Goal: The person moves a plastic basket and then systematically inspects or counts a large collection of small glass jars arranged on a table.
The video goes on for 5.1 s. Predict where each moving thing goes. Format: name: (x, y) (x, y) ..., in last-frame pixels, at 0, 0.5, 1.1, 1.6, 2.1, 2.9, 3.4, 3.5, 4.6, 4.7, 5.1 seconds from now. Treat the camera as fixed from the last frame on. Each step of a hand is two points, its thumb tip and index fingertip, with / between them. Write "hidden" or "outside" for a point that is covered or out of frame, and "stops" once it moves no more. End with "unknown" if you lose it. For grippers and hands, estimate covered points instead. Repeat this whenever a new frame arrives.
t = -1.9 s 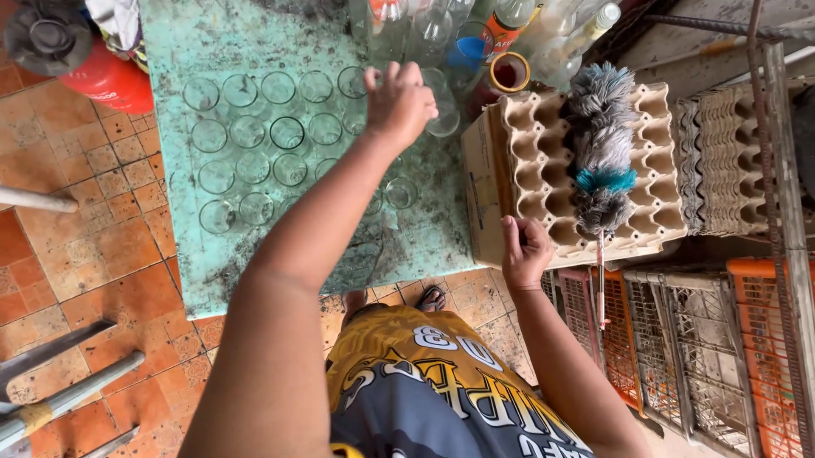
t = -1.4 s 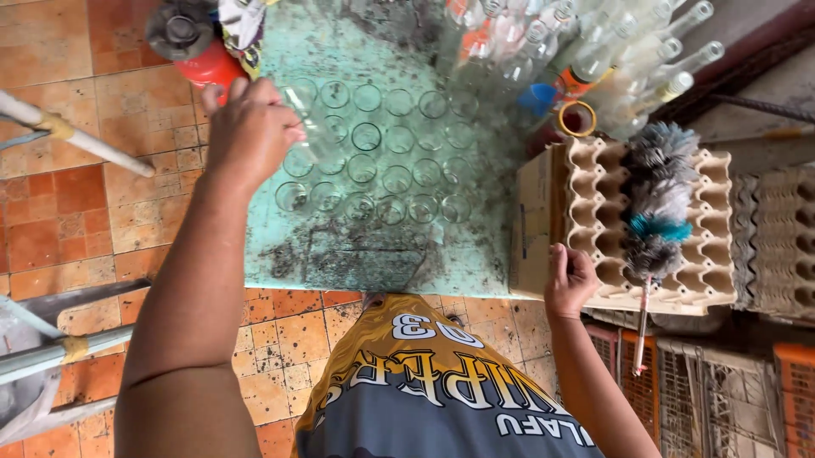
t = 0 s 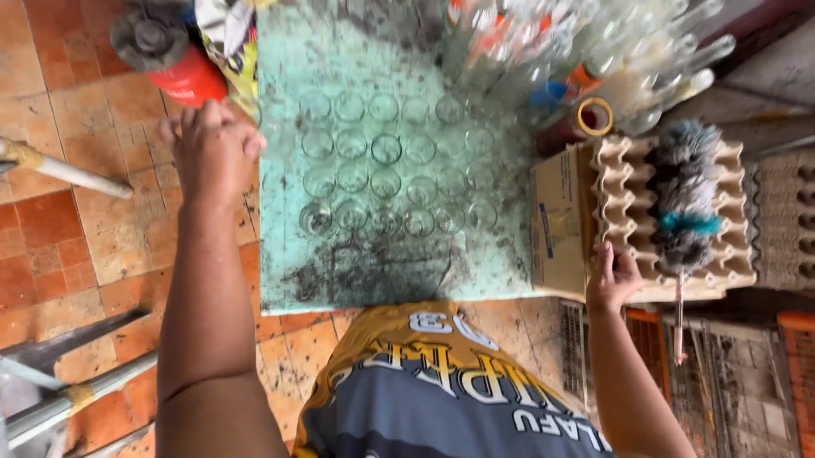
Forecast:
small clear glass jar: (265, 142) (303, 179) (322, 250) (375, 270) (372, 266) (289, 271) (265, 213) (265, 201) (277, 184) (277, 191) (271, 228)
left hand: (255, 140)/(252, 145) (292, 197)/(288, 191) (321, 267)/(317, 264) (380, 281)/(379, 281) (383, 282)/(377, 279) (300, 289)/(298, 285) (276, 229)/(275, 226) (277, 220)/(275, 216) (285, 202)/(283, 200) (286, 209)/(282, 206) (284, 246)/(281, 242)

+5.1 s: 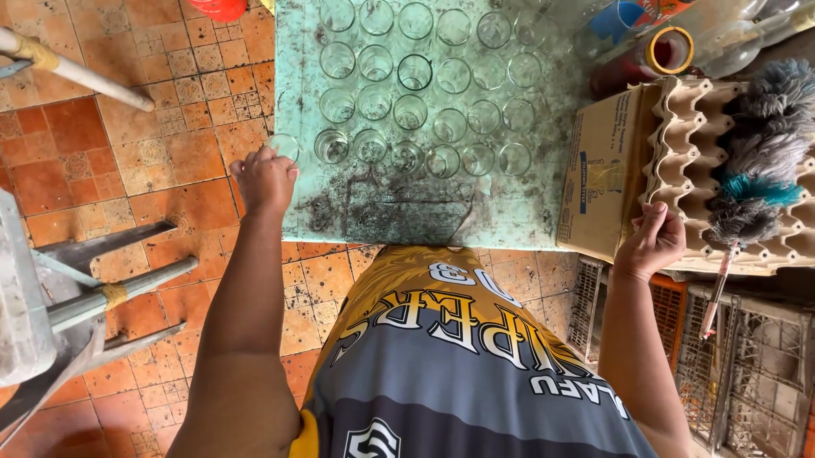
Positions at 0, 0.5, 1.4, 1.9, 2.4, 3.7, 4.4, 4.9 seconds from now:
small clear glass jar: (281, 150) (318, 185) (345, 186) (348, 184) (353, 186) (326, 159) outside outside
left hand: (295, 171)/(292, 167) (332, 205)/(327, 199) (351, 205)/(348, 202) (356, 206)/(353, 197) (357, 206)/(357, 203) (311, 171)/(313, 170) outside outside
right hand: (665, 203)/(647, 208) (662, 205)/(645, 209) (653, 206)/(635, 212) (652, 207)/(634, 212) (652, 205)/(634, 212) (655, 203)/(639, 208) (643, 204)/(634, 217) (649, 205)/(641, 217)

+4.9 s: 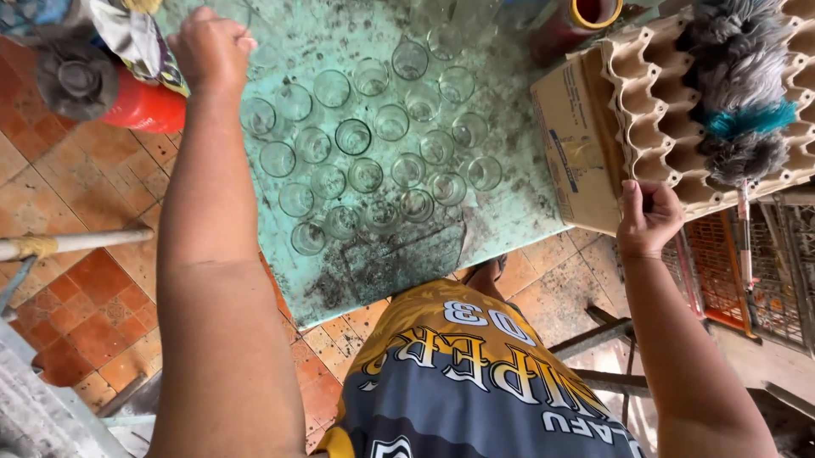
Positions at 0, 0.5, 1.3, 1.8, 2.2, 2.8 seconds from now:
small clear glass jar: (255, 38) (247, 47) (235, 67) (238, 76) stops
left hand: (252, 41)/(247, 29) (225, 46)/(219, 30) (260, 77)/(243, 81) (236, 149)/(231, 147) (271, 261)/(272, 252) (376, 347)/(373, 345)
right hand: (635, 180)/(631, 193) (631, 174)/(628, 188) (626, 176)/(622, 191) (633, 182)/(625, 188) (636, 186)/(629, 182) (469, 55)/(475, 67)

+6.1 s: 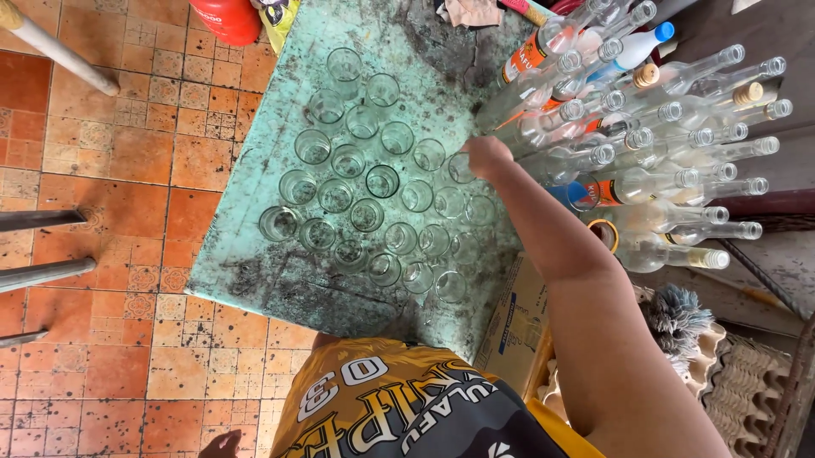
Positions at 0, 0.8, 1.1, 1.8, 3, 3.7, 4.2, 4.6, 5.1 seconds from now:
small clear glass jar: (462, 167) (421, 112) stops
small clear glass jar: (480, 210) (480, 210) (480, 210) (479, 182) (448, 126) stops
small clear glass jar: (465, 247) (465, 247) (465, 247) (465, 247) (462, 250) (463, 170) stops
right hand: (472, 164)/(466, 150) (436, 112)/(434, 103) (468, 132)/(473, 125) (483, 188)/(485, 179) (462, 258)/(465, 232) (470, 169)/(480, 164) (482, 230)/(493, 213) (451, 296)/(463, 274) (462, 290)/(463, 273)

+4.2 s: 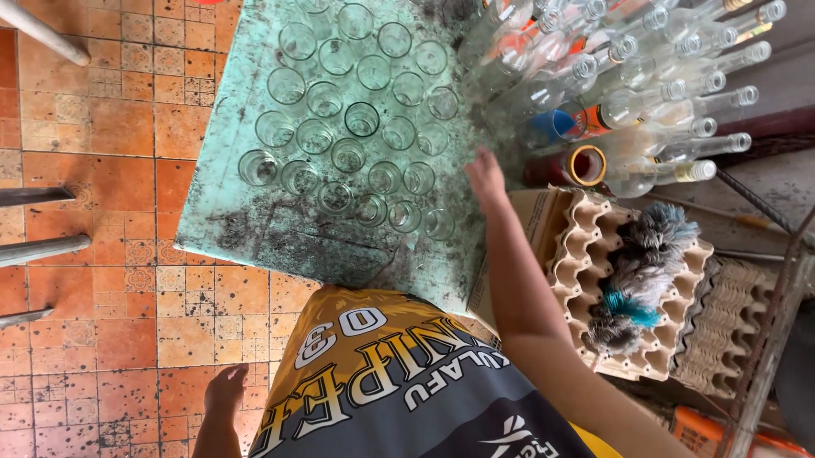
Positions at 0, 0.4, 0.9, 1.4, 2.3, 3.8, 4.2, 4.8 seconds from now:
gray and teal feather duster: (642, 281) (642, 281) (642, 281) (642, 281) (642, 281) (642, 281) (639, 270) (726, 314)
left hand: (246, 360)/(245, 364) (250, 331)/(246, 329) (253, 351)/(249, 349) (263, 357)/(259, 355) (281, 347)/(283, 340) (235, 333)/(239, 309) (270, 370)/(272, 350) (340, 363)/(346, 348)
right hand: (468, 163)/(479, 148) (440, 232)/(452, 212) (451, 225)/(452, 210) (457, 220)/(461, 206) (449, 191)/(470, 166) (366, 348)/(387, 311) (558, 371)/(588, 375) (617, 408)/(630, 398)

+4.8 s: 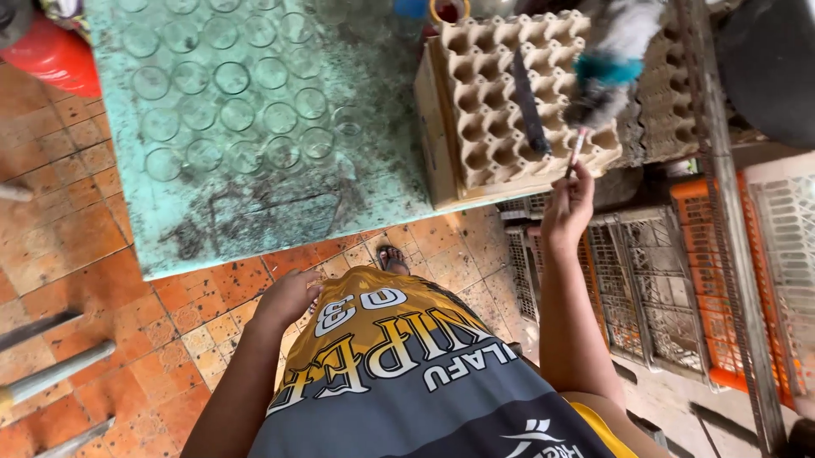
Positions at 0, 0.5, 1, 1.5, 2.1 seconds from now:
gray and teal feather duster: (619, 41) (545, 62) (554, 60) stops
left hand: (318, 286)/(322, 276) (365, 253)/(369, 243) (349, 257)/(345, 270) (302, 372)/(288, 333) (323, 328)/(317, 330)
right hand: (570, 184)/(575, 167) (564, 191)/(564, 164) (543, 135)/(545, 114) (394, 180)/(381, 168) (408, 179)/(398, 173)

